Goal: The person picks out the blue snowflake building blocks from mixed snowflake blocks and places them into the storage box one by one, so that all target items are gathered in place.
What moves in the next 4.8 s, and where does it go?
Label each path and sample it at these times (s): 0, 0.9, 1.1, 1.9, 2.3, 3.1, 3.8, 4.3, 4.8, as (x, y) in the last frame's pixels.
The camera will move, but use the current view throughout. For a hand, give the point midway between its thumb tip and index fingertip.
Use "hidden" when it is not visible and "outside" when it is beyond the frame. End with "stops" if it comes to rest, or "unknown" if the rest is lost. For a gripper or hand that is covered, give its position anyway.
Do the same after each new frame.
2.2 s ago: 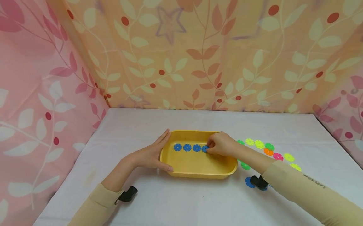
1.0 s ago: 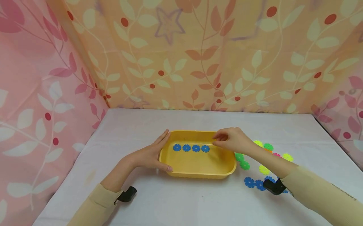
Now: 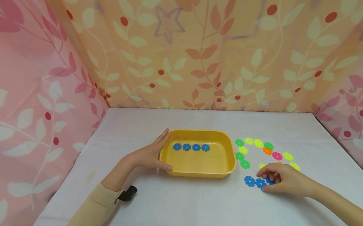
blue snowflake block: (260, 183) (259, 179) (259, 178) (244, 155) (223, 146) (211, 146) (213, 146) stops
right hand: (262, 183) (262, 181) (261, 181) (247, 157) (226, 149) (211, 148) (213, 147) stops

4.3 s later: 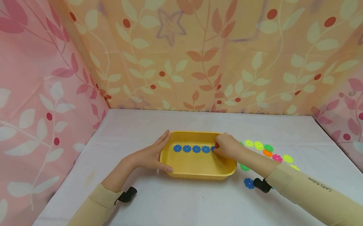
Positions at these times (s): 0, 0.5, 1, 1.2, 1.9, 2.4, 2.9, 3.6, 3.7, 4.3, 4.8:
blue snowflake block: (249, 183) (249, 183) (249, 183) (249, 183) (249, 183) (249, 183) (250, 183) (249, 181) (249, 180) (249, 181) (247, 170)
right hand: (216, 151) (214, 151) (215, 145) (223, 143) (254, 164) (252, 184) (252, 184) (251, 183) (250, 183) (251, 184) (251, 174)

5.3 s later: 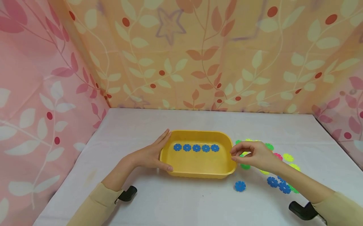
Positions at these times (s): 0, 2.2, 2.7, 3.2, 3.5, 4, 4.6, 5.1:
blue snowflake block: (240, 186) (240, 183) (242, 171) (218, 151) (200, 149) (177, 161) (176, 164) (176, 164)
right hand: (233, 158) (243, 186) (246, 173) (221, 153) (202, 152) (180, 163) (176, 166) (184, 158)

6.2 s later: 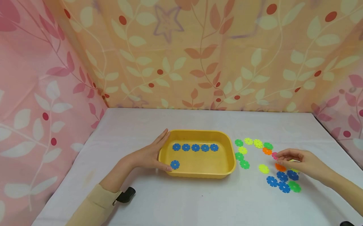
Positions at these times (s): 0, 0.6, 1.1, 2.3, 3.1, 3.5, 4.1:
blue snowflake block: (282, 176) (282, 176) (278, 174) (272, 168) (248, 155) (228, 149) (195, 155)
right hand: (278, 159) (289, 178) (282, 177) (278, 171) (251, 157) (232, 151) (198, 157)

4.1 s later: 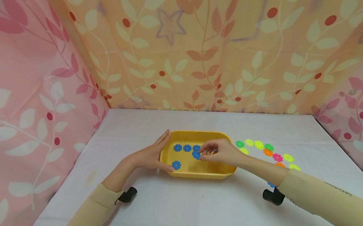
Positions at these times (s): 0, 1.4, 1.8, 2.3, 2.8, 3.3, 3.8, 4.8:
blue snowflake block: (196, 155) (187, 166) stops
blue snowflake block: (293, 176) (293, 176) (293, 176) (293, 176) (293, 176) (292, 176) (280, 172) (275, 165)
right hand: (199, 157) (192, 159) (214, 150) (254, 151) (284, 168) (295, 178) (284, 174) (280, 168)

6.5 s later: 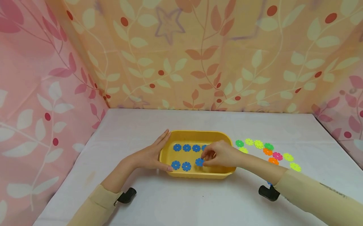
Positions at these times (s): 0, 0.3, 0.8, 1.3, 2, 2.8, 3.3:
right hand: (202, 164) (199, 167) (198, 167) (205, 155) (254, 150) (276, 176) (276, 184)

